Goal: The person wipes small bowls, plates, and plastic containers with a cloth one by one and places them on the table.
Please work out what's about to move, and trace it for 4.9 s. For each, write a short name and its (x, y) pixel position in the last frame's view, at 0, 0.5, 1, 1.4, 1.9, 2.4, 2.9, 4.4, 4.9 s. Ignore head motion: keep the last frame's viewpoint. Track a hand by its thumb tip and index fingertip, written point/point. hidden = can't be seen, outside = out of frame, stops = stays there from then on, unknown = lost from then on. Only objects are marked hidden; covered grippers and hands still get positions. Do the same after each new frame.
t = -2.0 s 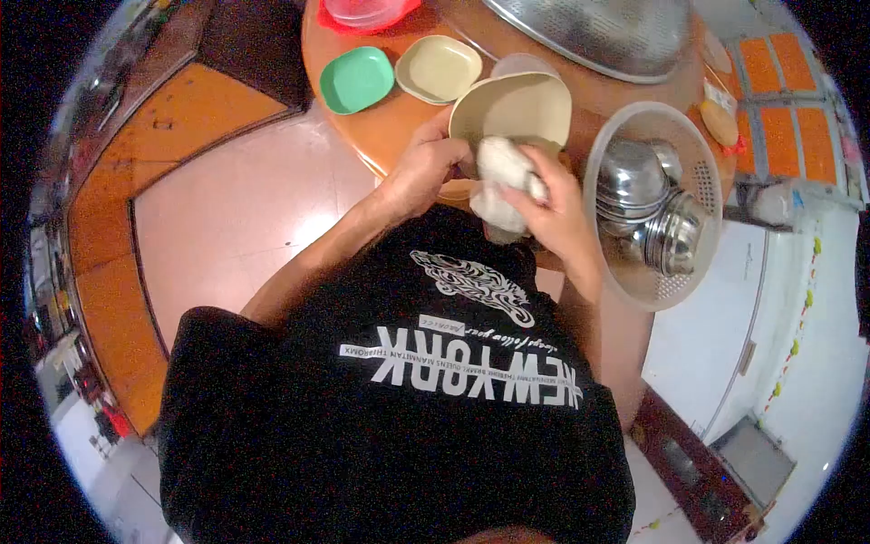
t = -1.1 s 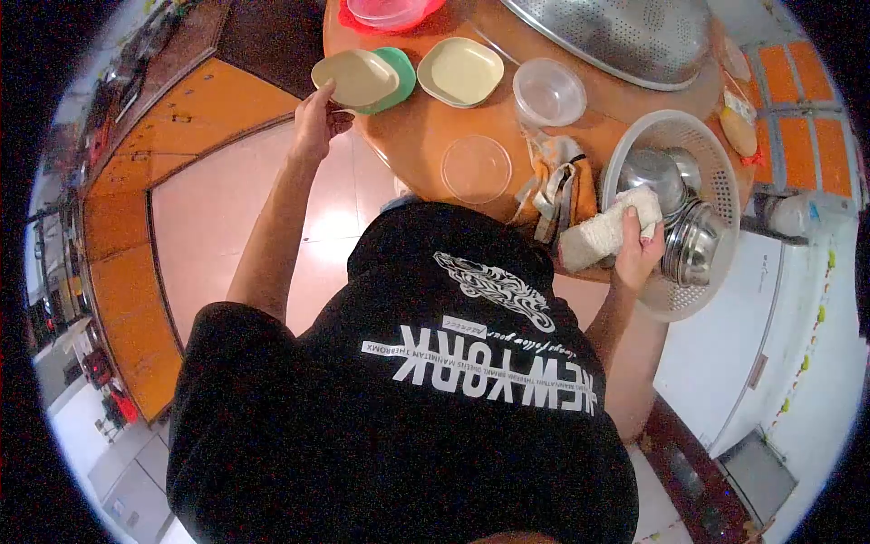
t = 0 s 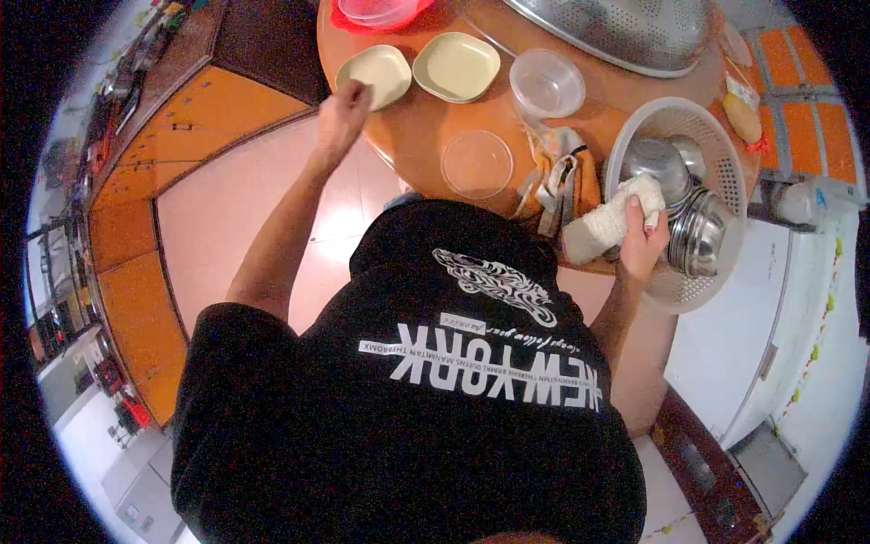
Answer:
beige square plastic dish: (457, 67) (457, 67) (460, 67) (463, 69) (461, 72) (476, 55) hidden (456, 135) (418, 95)
white wiping cloth: (614, 218) (615, 218) (614, 219) (614, 217) (615, 219) (619, 219) (561, 121) (498, 147) (491, 165)
left hand: (369, 89)/(365, 90) (436, 102)/(440, 95) (443, 98)/(444, 94) (457, 102)/(459, 96) (457, 95)/(459, 88) (462, 84)/(450, 72) (562, 144)/(557, 100) (457, 80)/(510, 88) (448, 78)/(491, 84)
right hand: (633, 198)/(638, 191) (634, 200)/(639, 190) (635, 198)/(641, 188) (635, 199)/(642, 190) (635, 197)/(641, 189) (640, 203)/(648, 193) (556, 131)/(591, 78) (496, 132)/(506, 93) (492, 159)/(505, 136)

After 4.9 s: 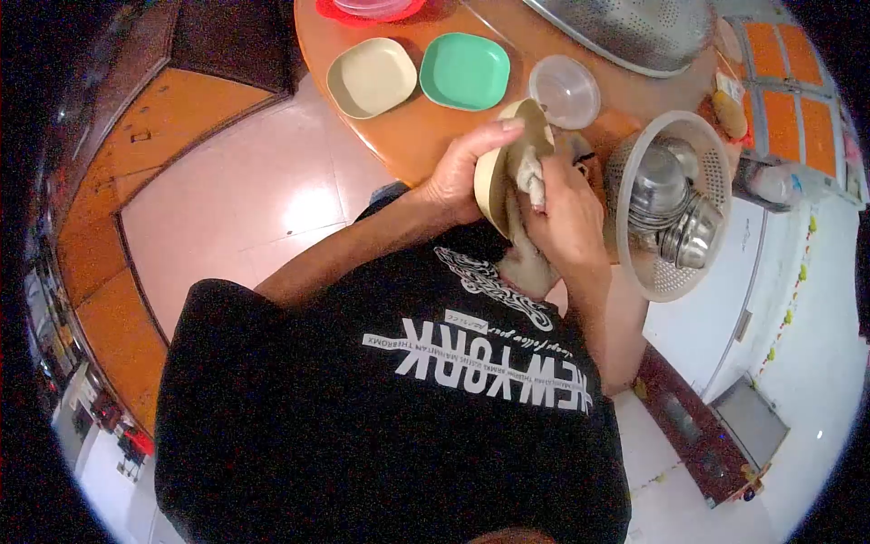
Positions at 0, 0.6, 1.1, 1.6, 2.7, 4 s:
beige square plastic dish: (510, 166) (452, 100) (431, 83) (440, 88) (356, 70) (385, 60)
white wiping cloth: (530, 197) (588, 155) (481, 151) (562, 177) (631, 234) (629, 232)
left hand: (510, 120)/(545, 122) (395, 45)/(509, 72) (448, 65)/(495, 75) (418, 65)/(464, 68) (332, 70)/(323, 56) (465, 115)/(471, 110)
right hand: (531, 192)/(544, 169) (606, 134)/(621, 117) (488, 173)/(493, 137) (593, 186)/(599, 147) (658, 225)/(663, 222) (654, 224)/(658, 224)

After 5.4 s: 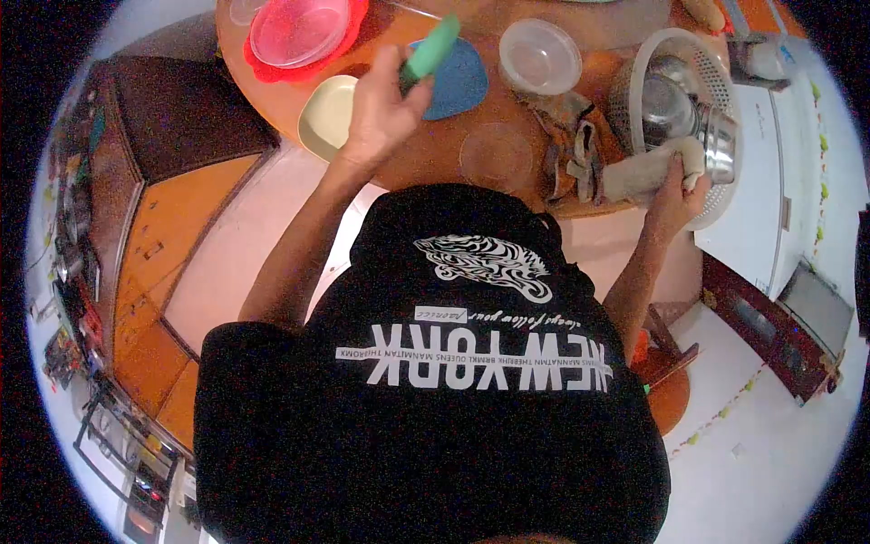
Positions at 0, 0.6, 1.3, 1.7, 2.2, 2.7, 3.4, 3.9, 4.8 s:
green square plastic dish: (431, 52) (481, 141) (506, 110) (484, 143) (462, 127) (471, 162) (325, 140) (323, 125) (323, 125)
blue square plastic dish: (447, 79) (447, 79) (447, 79) (447, 79) (447, 79) (447, 79) (447, 79) (447, 79) (430, 77)
white wiping cloth: (652, 169) (476, 87) (593, 157) (452, 189) (489, 177) (499, 171) (643, 446) (581, 472) (645, 436)
left hand: (423, 86)/(415, 70) (488, 134)/(496, 72) (434, 59)/(493, 54) (401, 79)/(469, 86) (411, 80)/(465, 72) (458, 133)/(479, 118) (290, 139)/(298, 132) (299, 137)/(277, 120) (442, 118)/(446, 108)
right hand: (678, 159)/(687, 154) (480, 109)/(497, 33) (578, 141)/(590, 89) (456, 186)/(430, 145) (489, 161)/(490, 130) (492, 165)/(483, 128) (690, 317)/(669, 265) (684, 309)/(654, 255) (680, 344)/(666, 322)

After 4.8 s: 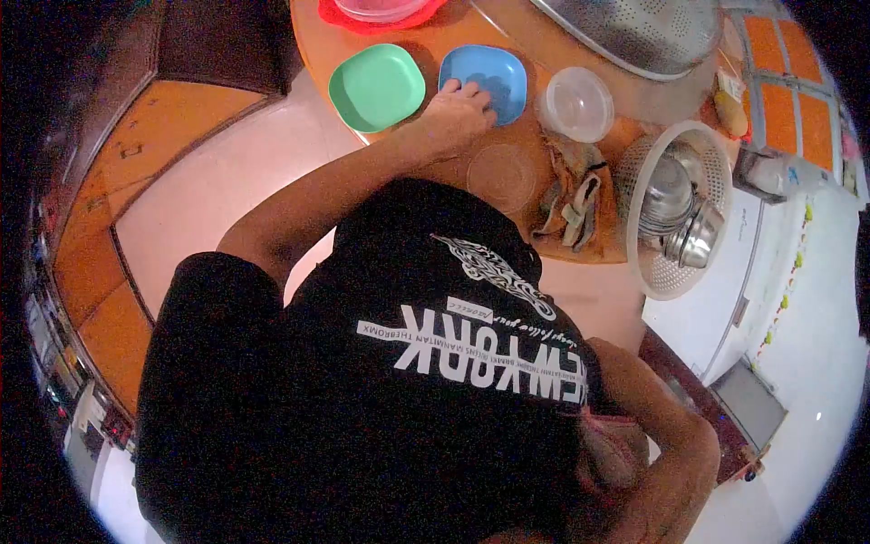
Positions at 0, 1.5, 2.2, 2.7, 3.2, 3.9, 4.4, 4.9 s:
blue square plastic dish: (483, 84) (504, 64) (559, 93) (525, 59) (526, 91) (517, 114) (516, 103) (467, 90)
white wiping cloth: (612, 452) (685, 228) (628, 146) (595, 167) (505, 153) (553, 128) (491, 172) (672, 262)
left hand: (472, 125)/(479, 118) (476, 92)/(480, 56) (515, 101)/(532, 53) (499, 35)/(549, 60) (432, 13)/(528, 41) (477, 49)/(540, 64) (465, 48)/(510, 60) (380, 37)/(454, 41)
right hand: (658, 374)/(641, 358) (704, 195)/(724, 140) (658, 108)/(657, 94) (565, 166)/(609, 100) (485, 168)/(504, 107) (571, 106)/(597, 67) (485, 186)/(493, 135) (714, 252)/(712, 237)

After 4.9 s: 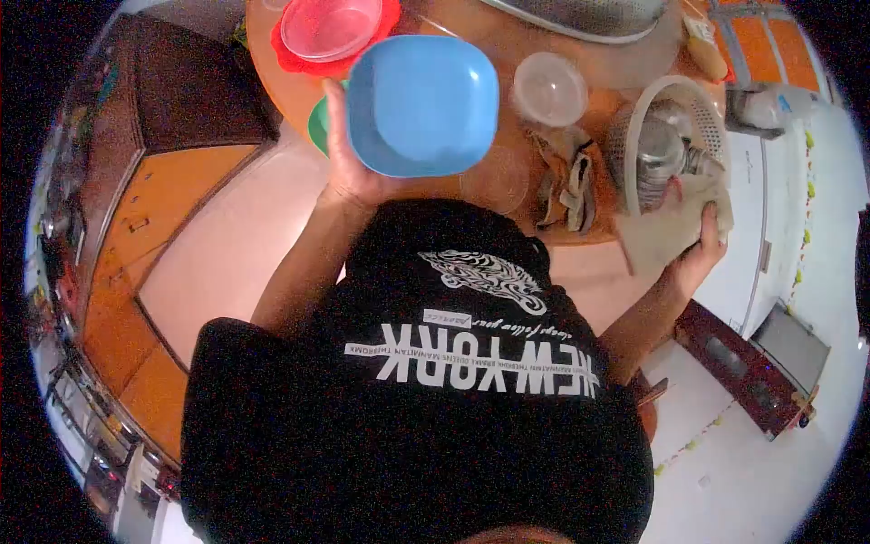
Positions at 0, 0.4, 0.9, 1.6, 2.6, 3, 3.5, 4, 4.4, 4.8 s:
blue square plastic dish: (423, 106) (328, 130) (341, 125) (362, 119) stops
pink square plastic dish: (440, 85) (440, 85) (440, 85) (440, 85) (440, 85) (446, 81) (453, 89) (456, 97) (466, 103) (473, 88)
white wiping cloth: (673, 224) (646, 220) (645, 219) (644, 219) (643, 218) (643, 217) (642, 218) (642, 218) (646, 219) (631, 173)
left hand: (321, 84)/(397, 63) (260, 124)/(306, 103) (291, 130)/(306, 119) (339, 166)/(316, 143) (421, 144)/(426, 124) (452, 122)/(468, 102) (469, 129)/(468, 122) (475, 127)/(464, 122) (456, 103)/(451, 97) (460, 101)/(459, 78)
right hand: (713, 205)/(709, 189) (668, 203)/(673, 199) stops

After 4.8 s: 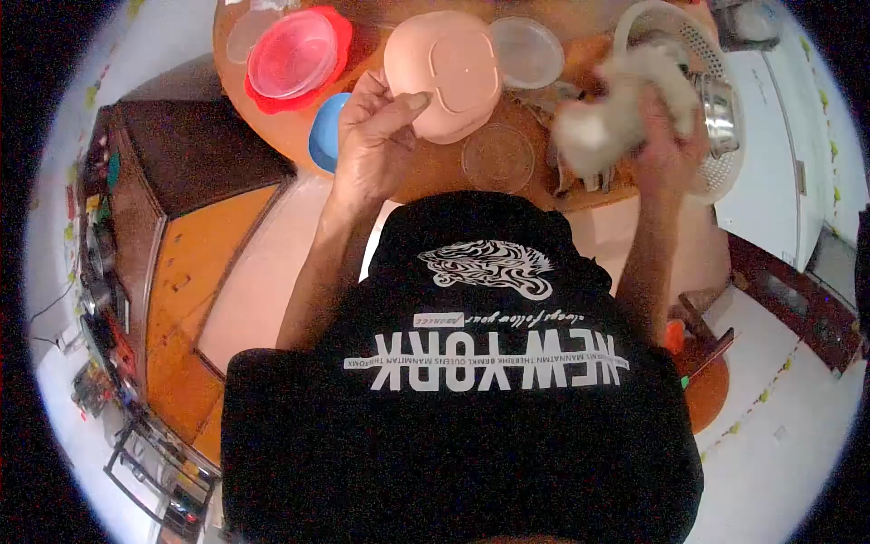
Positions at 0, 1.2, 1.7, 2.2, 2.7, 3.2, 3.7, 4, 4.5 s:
pink square plastic dish: (443, 76) (458, 131) (467, 145) (430, 119) (337, 158) (339, 180) (335, 187) (349, 179) (368, 174)
white wiping cloth: (623, 112) (458, 149) (488, 138) (473, 176) (629, 131) (642, 149) (630, 150) (643, 145) (674, 141)
left hand: (419, 92)/(413, 71) (375, 88)/(453, 69) (449, 111)/(475, 85) (401, 108)/(391, 79) (289, 174)/(263, 150) (294, 189)/(268, 167) (291, 195)/(267, 174) (306, 189)/(280, 168) (315, 182)/(288, 160)
right hand: (645, 92)/(657, 74) (454, 130)/(446, 83) (490, 116)/(485, 77) (454, 154)/(440, 122) (638, 80)/(640, 59) (647, 117)/(651, 105) (633, 116)/(642, 107) (646, 113)/(654, 105) (677, 106)/(680, 99)

